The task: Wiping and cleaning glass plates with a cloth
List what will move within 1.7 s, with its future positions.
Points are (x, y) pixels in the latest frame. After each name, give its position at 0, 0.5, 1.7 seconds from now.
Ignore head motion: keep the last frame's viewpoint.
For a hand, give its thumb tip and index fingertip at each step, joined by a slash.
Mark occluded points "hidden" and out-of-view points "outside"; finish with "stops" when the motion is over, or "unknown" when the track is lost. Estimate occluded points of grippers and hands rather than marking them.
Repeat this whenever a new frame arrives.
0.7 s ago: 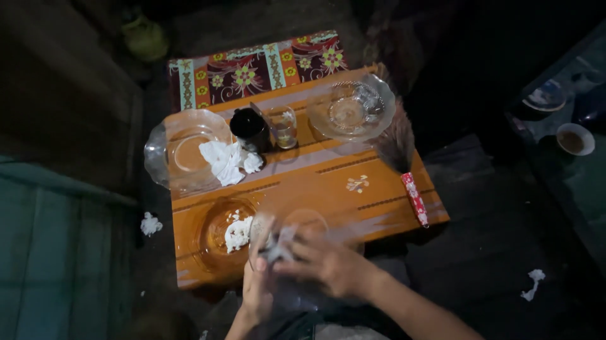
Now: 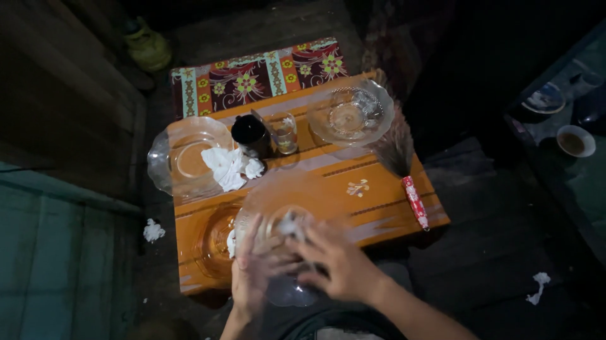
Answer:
clear scalloped glass plate: (292, 238) (308, 245) (290, 235)
small grey-white wiping cloth: (293, 226) (284, 236) (312, 215)
left hand: (241, 265)/(260, 218) (258, 264)/(274, 222) (240, 260)/(255, 215)
right hand: (299, 271)/(287, 237) (308, 267)/(287, 248) (321, 246)/(311, 223)

